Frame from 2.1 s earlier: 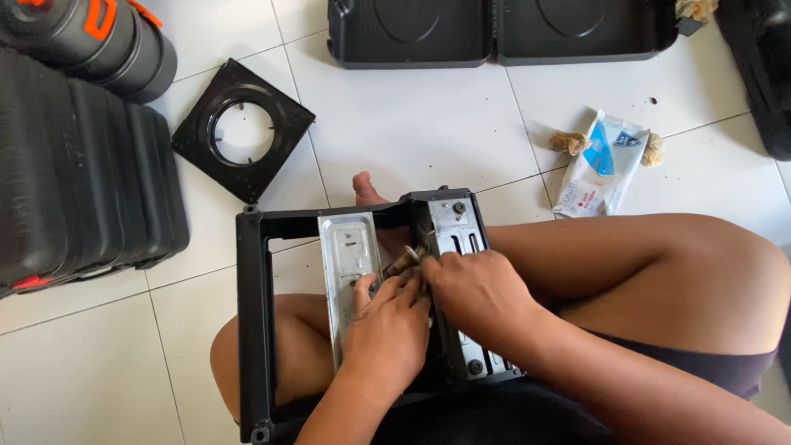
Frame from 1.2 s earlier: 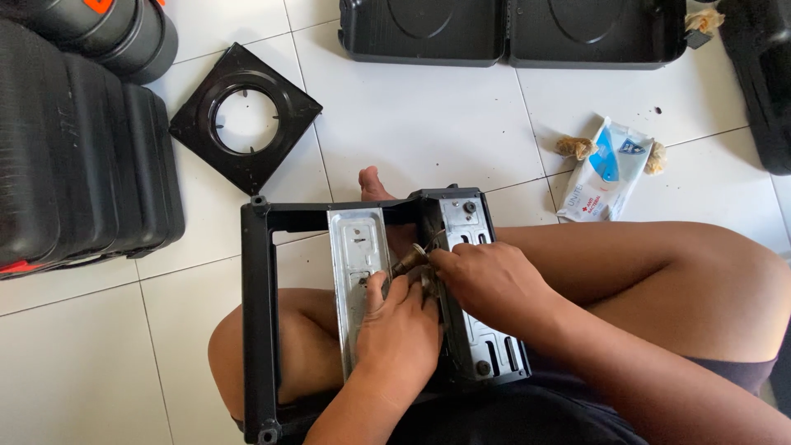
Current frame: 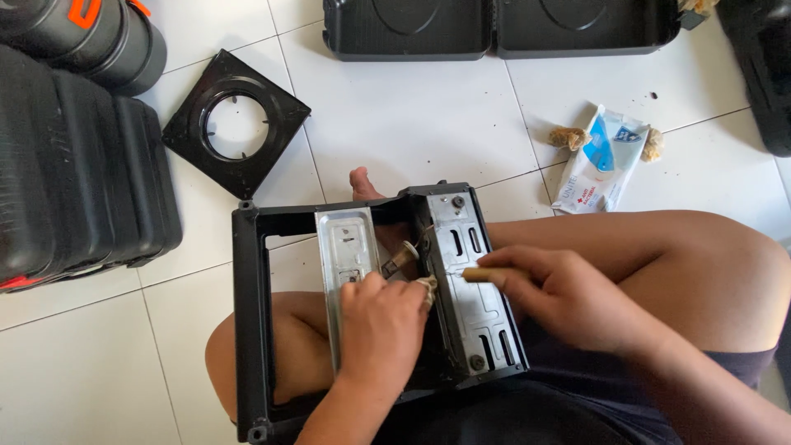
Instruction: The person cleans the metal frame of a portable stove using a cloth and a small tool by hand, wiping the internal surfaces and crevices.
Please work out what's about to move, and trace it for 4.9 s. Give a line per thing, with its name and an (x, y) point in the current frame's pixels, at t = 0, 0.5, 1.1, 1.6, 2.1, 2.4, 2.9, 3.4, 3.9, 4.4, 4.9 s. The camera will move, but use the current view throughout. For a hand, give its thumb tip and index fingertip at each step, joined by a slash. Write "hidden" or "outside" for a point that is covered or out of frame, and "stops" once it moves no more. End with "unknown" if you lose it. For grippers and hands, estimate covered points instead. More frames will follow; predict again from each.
stained white cleaning cloth: (426, 290) (423, 309) (437, 352) (436, 354) (434, 353) (434, 361) (420, 274) (450, 287) (469, 297) (439, 323) (444, 354)
small wooden-handled pick tool: (484, 274) (474, 296) (462, 320) (457, 336) (453, 352) (451, 361) (508, 246) (493, 272) (516, 278) (521, 260) (478, 355)
left hand: (425, 304)/(422, 300) (422, 343)/(418, 352) (413, 343)/(428, 334) (424, 344)/(424, 348) (420, 353)/(420, 358) (428, 344)/(423, 340) (410, 284)/(420, 276) (405, 279)/(402, 260) (448, 335)/(435, 284) (425, 358)/(425, 362) (419, 353)/(425, 351)
right hand: (491, 277)/(469, 274) (440, 326)/(456, 325) (462, 319)/(468, 321) (445, 365)/(461, 363) (442, 371)/(454, 363) (457, 340)/(455, 354) (520, 265)/(527, 255) (473, 295)/(462, 294) (494, 302)/(480, 291) (506, 278)/(491, 252) (487, 356)/(484, 354)

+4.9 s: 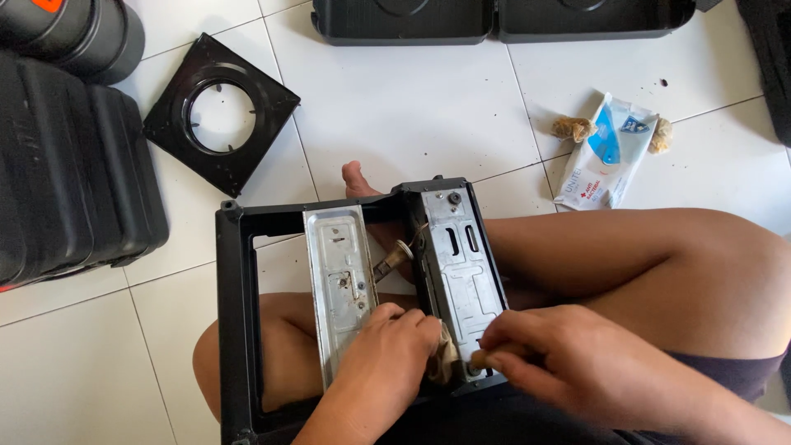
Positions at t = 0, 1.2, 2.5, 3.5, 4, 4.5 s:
stained white cleaning cloth: (442, 354) (438, 376) (447, 347) (441, 377) stops
small wooden-handled pick tool: (478, 360) hidden (458, 326) hidden hidden hidden
left hand: (417, 353)/(424, 351) (416, 362)/(415, 370) (419, 327)/(425, 334) (424, 358)/(424, 359) (434, 357)/(426, 358) (427, 343)/(426, 352)
right hand: (488, 361)/(485, 358) (454, 382)/(470, 384) (468, 331)/(459, 327) (452, 378)/(471, 374) (450, 373)/(470, 370) (450, 386)/(470, 377)

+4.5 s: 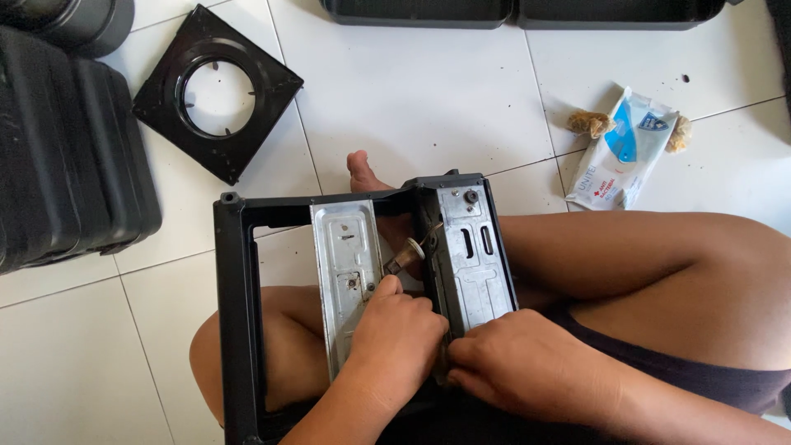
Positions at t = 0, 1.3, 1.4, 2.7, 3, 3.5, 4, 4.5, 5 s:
stained white cleaning cloth: (441, 367) (425, 339) (423, 336) (376, 249) (418, 254) (427, 284) (435, 308) (436, 307) hidden
small wooden-handled pick tool: hidden hidden (437, 339) (501, 268) (504, 265) (500, 271) (480, 305) (448, 301) hidden
left hand: (429, 335)/(427, 345) (422, 334)/(431, 341) (419, 308)/(430, 316) (394, 239)/(378, 250) (403, 272)/(414, 235) (406, 298)/(418, 301) (403, 301)/(418, 306) (415, 291)/(427, 282) (409, 290)/(419, 287)
right hand: (454, 381)/(474, 372) (430, 382)/(421, 372) (451, 343)/(429, 331) (529, 266)/(510, 255) (534, 263)/(513, 252) (526, 271)/(508, 258) (496, 314)/(479, 292) (457, 315)/(452, 301) (453, 302)/(460, 308)

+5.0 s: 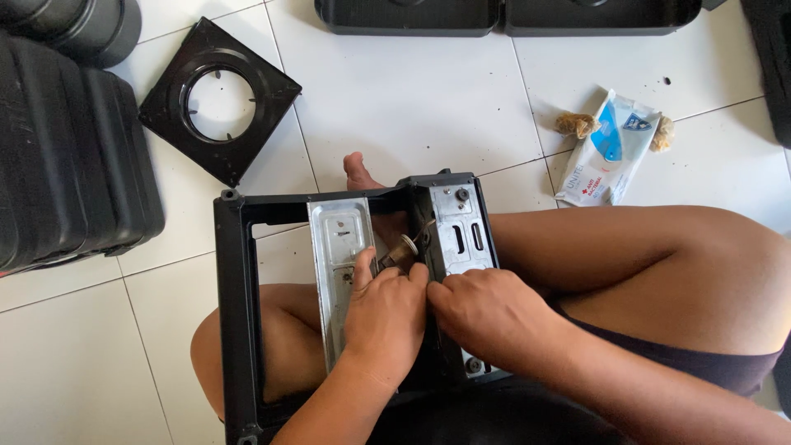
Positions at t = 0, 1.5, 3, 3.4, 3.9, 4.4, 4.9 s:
stained white cleaning cloth: hidden (431, 310) (431, 263) (380, 222) (415, 234) (422, 279) (444, 364)
small wooden-handled pick tool: hidden (443, 301) (477, 268) (520, 221) (507, 232) (507, 236) (503, 243)
left hand: (405, 297)/(415, 295) (406, 284)/(416, 285) (407, 264)/(404, 263) (361, 235)/(367, 186) (406, 252)/(399, 247) (430, 276)/(412, 286) (424, 374)/(432, 384)
right hand: (447, 309)/(454, 314) (449, 316)/(448, 303) (504, 250)/(475, 261) (552, 205)/(523, 209) (533, 221)/(511, 214) (533, 224)/(506, 224) (528, 232)/(504, 232)

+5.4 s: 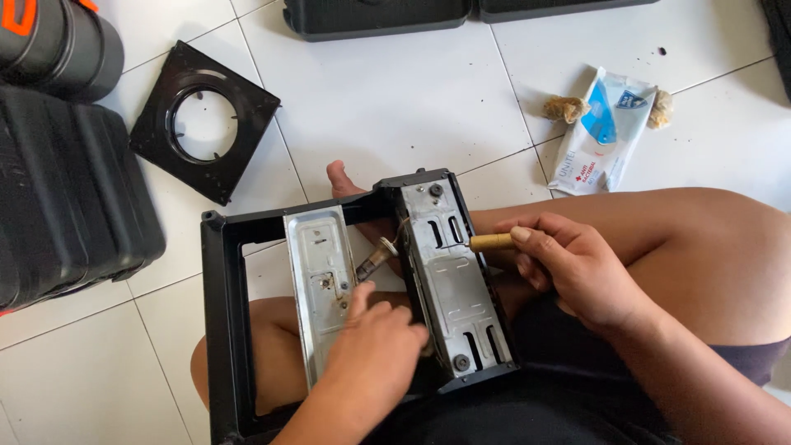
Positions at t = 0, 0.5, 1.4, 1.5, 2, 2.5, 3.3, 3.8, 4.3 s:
stained white cleaning cloth: (426, 346) (419, 327) (417, 337) (416, 344) (413, 353) (419, 365) (414, 310) (420, 317) (415, 322)
small wooden-handled pick tool: (492, 242) (465, 327) hidden hidden hidden hidden (467, 280) (436, 336) hidden
left hand: (406, 352)/(411, 358) (396, 317)/(403, 319) (388, 321)/(404, 326) (390, 327)/(404, 334) (402, 350)/(407, 352) (401, 356)/(411, 359) (391, 306)/(408, 302) (383, 320)/(403, 317) (386, 322)/(400, 315)
right hand: (518, 232)/(495, 231) (476, 331)/(458, 316) (434, 354)/(453, 355) (438, 364)/(453, 360) (427, 372)/(441, 363) (429, 377)/(457, 379) (485, 280)/(464, 271) (446, 345)/(436, 329) (432, 342)/(443, 340)

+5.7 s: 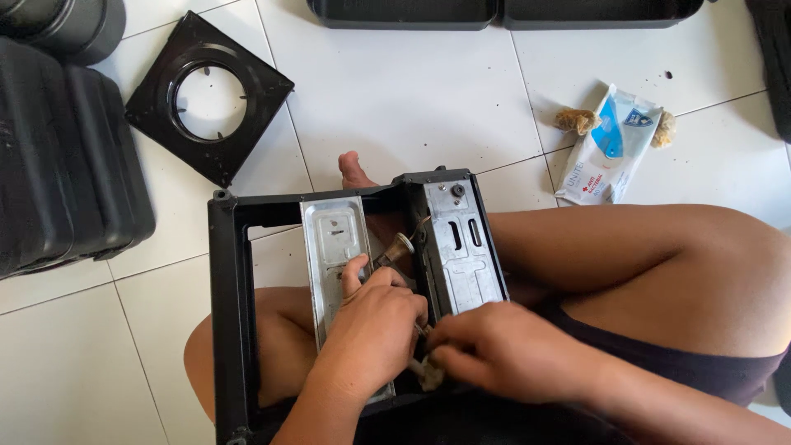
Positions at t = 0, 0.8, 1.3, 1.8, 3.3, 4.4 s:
stained white cleaning cloth: (426, 368) (424, 334) (423, 335) (422, 314) (343, 231) (360, 233)
left hand: (407, 330)/(417, 335) (403, 327)/(415, 335) (405, 326)/(415, 337) (407, 308)/(426, 311) (336, 241)/(311, 192) (363, 256)/(339, 211)
right hand: (440, 358)/(439, 359) (441, 350)/(454, 346) (436, 362)/(455, 363) (419, 349)/(431, 367) (540, 213)/(525, 201) (507, 273)/(510, 231)

